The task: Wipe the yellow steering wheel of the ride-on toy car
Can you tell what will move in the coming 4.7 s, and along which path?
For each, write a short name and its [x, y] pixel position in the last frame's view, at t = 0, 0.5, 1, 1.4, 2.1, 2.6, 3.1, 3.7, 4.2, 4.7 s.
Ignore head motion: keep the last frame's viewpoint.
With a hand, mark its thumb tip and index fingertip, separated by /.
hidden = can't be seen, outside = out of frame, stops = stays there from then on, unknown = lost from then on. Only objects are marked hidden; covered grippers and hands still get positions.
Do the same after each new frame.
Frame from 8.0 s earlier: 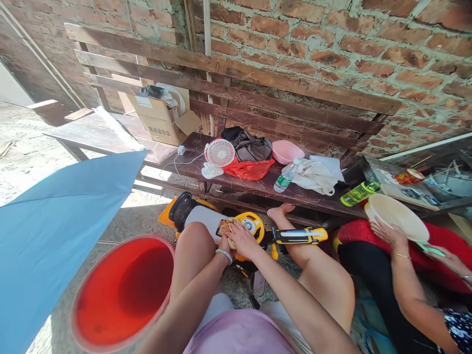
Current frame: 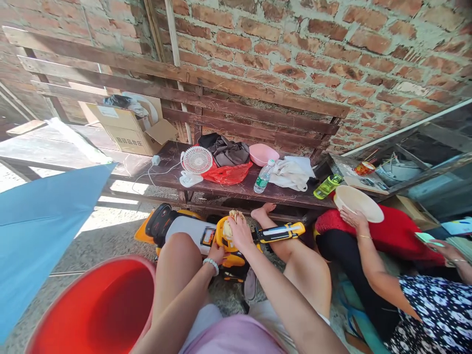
pale yellow cleaning cloth: [229, 227] [233, 247] [229, 227] [229, 250] [224, 228] [239, 240] [226, 270] [266, 253] [261, 256] [265, 240]
right hand: [236, 233]/[230, 221] [231, 255]/[227, 248] [232, 241]/[225, 225] [231, 262]/[225, 253] [229, 234]/[222, 221] [236, 254]/[237, 238] [231, 279]/[223, 263] [265, 262]/[263, 246] [262, 261]/[258, 252] [268, 248]/[264, 235]

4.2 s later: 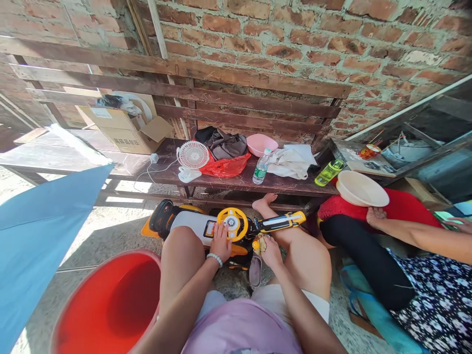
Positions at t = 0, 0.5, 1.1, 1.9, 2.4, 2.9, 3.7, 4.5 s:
pale yellow cleaning cloth: [262, 244] [265, 229] [281, 229] [271, 239] [262, 233] [290, 209] hidden [274, 218]
right hand: [263, 248]/[259, 240] [267, 235]/[264, 223] [280, 236]/[281, 226] [269, 235]/[269, 231] [261, 233]/[261, 228] [287, 213]/[290, 204] unknown

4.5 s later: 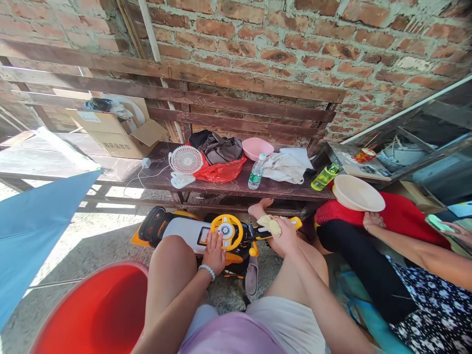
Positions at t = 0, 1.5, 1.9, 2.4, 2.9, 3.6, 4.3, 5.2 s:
pale yellow cleaning cloth: [270, 225] [273, 236] [263, 250] [279, 223] [258, 226] [251, 226] [259, 223] [285, 226]
right hand: [273, 228]/[271, 222] [273, 245]/[272, 231] [267, 256]/[258, 239] [283, 228]/[280, 220] [261, 230]/[258, 225] [250, 224]/[247, 218] [262, 229]/[258, 218] unknown

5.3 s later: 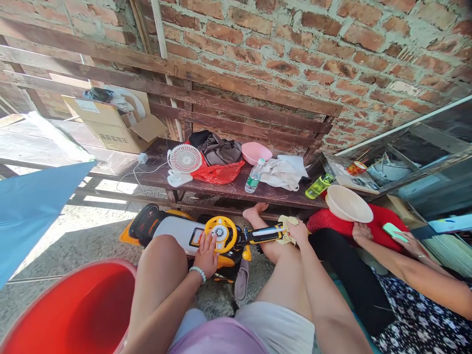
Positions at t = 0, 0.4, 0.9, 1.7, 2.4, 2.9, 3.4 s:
pale yellow cleaning cloth: [280, 232] [291, 234] [277, 227] [297, 236] [260, 247] [275, 237] [257, 235]

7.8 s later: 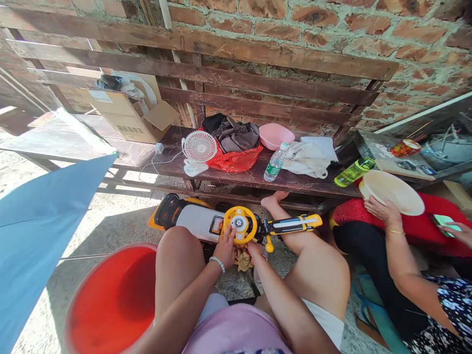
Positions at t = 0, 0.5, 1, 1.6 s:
pale yellow cleaning cloth: hidden [277, 245] [255, 249] hidden

